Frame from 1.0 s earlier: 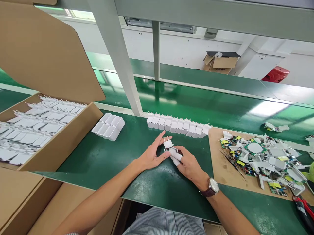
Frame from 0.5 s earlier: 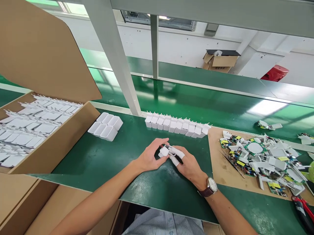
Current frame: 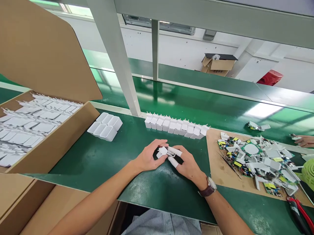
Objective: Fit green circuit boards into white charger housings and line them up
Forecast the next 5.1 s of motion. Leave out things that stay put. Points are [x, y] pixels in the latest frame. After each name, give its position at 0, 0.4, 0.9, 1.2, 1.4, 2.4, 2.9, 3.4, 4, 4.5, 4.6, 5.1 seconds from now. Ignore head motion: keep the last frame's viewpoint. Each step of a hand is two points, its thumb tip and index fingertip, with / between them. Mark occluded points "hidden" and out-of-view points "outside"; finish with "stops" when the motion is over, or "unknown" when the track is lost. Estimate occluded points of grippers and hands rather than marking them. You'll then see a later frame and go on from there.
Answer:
white charger with plug cap: [165, 152] [170, 150] [170, 152] [173, 149] [170, 154] [162, 149] [139, 118] [142, 119] stops
white charger housing: [111, 134] [111, 134] [111, 134] [111, 134] [111, 134] [111, 134] [111, 134] [107, 137] [118, 138] [116, 142] [120, 144] [164, 154]
green circuit board with plug cap: [258, 127] [258, 127] [258, 127] [258, 127] [258, 127] [258, 127] [258, 127] [258, 127] [258, 127] [205, 103] [213, 101] [193, 178]
left hand: [166, 156]/[168, 142] [169, 168]/[165, 137] [171, 163]/[169, 142] [167, 156]/[172, 150] [171, 163]/[171, 160] [163, 157]/[163, 153] [145, 125]/[144, 121] [107, 139]/[103, 138] [119, 142]/[115, 137] [119, 148]/[121, 142] [122, 149]/[126, 138] [161, 156]/[164, 146]
right hand: [172, 158]/[168, 149] [174, 151]/[169, 146] [175, 150]/[169, 150] [170, 159]/[177, 141] [169, 161]/[173, 140] [168, 164]/[173, 142] [169, 162]/[170, 145] [169, 162]/[168, 148] [215, 123]/[214, 113] [207, 108]/[205, 103] [212, 107]/[211, 102] [185, 155]/[182, 148]

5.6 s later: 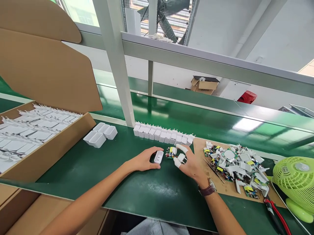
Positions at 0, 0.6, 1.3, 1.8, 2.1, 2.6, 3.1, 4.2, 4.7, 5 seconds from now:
green circuit board with plug cap: [174, 153] [164, 148] [165, 148] [165, 148] [164, 151] [157, 149] [158, 149] hidden hidden hidden
left hand: [160, 168]/[164, 151] [158, 162]/[160, 143] [159, 163]/[161, 144] [160, 164]/[162, 144] [160, 166]/[163, 146] [158, 159]/[157, 140] [161, 167]/[160, 142] [164, 166]/[163, 150] [164, 167]/[164, 151] [161, 162]/[165, 152]
right hand: [177, 159]/[176, 145] [171, 166]/[168, 153] [170, 165]/[169, 151] [170, 164]/[169, 150] [167, 168]/[167, 153] [166, 163]/[161, 156] [166, 164]/[161, 158] [169, 154]/[160, 157] [170, 155]/[164, 156] [164, 167]/[169, 151]

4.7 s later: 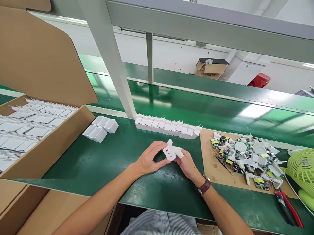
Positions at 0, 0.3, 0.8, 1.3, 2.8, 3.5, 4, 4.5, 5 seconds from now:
white charger housing: [169, 153] [168, 151] [167, 156] [167, 154] [132, 122] stops
white charger housing: [98, 134] [98, 134] [98, 134] [98, 134] [92, 143] [154, 144] [159, 150] [157, 153] [159, 154]
green circuit board with plug cap: hidden hidden hidden hidden hidden hidden hidden [187, 155] [173, 161]
left hand: [169, 162]/[169, 146] [166, 157]/[169, 146] [170, 165]/[172, 159] [172, 160]/[169, 158] [91, 148]/[92, 149] [155, 152]/[152, 151] [158, 162]/[159, 161] [159, 162]/[158, 161] [159, 164]/[161, 143]
right hand: [175, 149]/[168, 150] [169, 161]/[174, 144] [165, 164]/[169, 142] [166, 165]/[169, 141] [166, 164]/[166, 152] [243, 153]/[232, 143] unknown

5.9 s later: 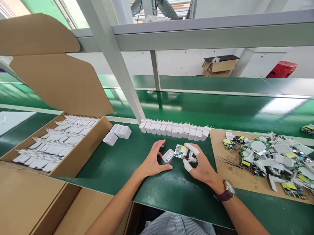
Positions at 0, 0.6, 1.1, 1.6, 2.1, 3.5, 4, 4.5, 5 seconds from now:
green circuit board with plug cap: [181, 152] [176, 157] [175, 156] [175, 156] [175, 156] [170, 154] [172, 153] [170, 152] hidden
left hand: [172, 168]/[166, 141] [169, 159]/[171, 144] [169, 159]/[173, 145] [169, 160]/[173, 146] [170, 160]/[174, 146] [167, 154]/[167, 141] [167, 156]/[163, 139] [166, 154]/[166, 145] [174, 162]/[172, 148]
right hand: [187, 159]/[185, 144] [183, 165]/[178, 150] [182, 165]/[175, 148] [182, 165]/[176, 147] [183, 164]/[177, 146] [175, 165]/[170, 157] [178, 162]/[171, 157] [176, 161]/[172, 155] [178, 152]/[172, 154]

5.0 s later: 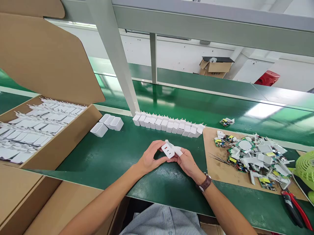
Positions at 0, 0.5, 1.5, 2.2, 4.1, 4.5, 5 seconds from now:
white charger housing: [168, 150] [166, 152] [166, 153] [127, 119] [128, 129] stops
cardboard box of white chargers: [40, 131] [40, 131] [40, 131] [40, 131] [40, 131] [43, 142] [15, 163]
left hand: [167, 157]/[167, 144] [166, 158]/[170, 153] [168, 161]/[169, 157] [127, 123]/[127, 120] unknown
right hand: [173, 148]/[166, 149] [165, 163]/[171, 140] [165, 162]/[168, 141] [172, 157]/[169, 146] unknown

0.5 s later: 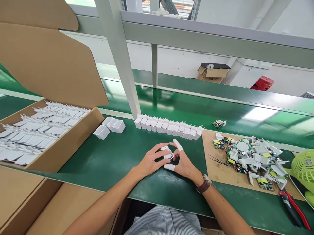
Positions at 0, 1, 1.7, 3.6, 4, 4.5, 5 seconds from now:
white charger housing: [167, 153] [167, 155] [129, 122] [130, 132] stops
cardboard box of white chargers: [45, 133] [45, 133] [45, 133] [45, 133] [47, 144] [20, 165] [21, 183]
left hand: [168, 159]/[171, 154] [170, 163]/[170, 158] [130, 125]/[129, 122] unknown
right hand: [166, 164]/[172, 142] [166, 163]/[169, 143] [173, 158]/[170, 148] unknown

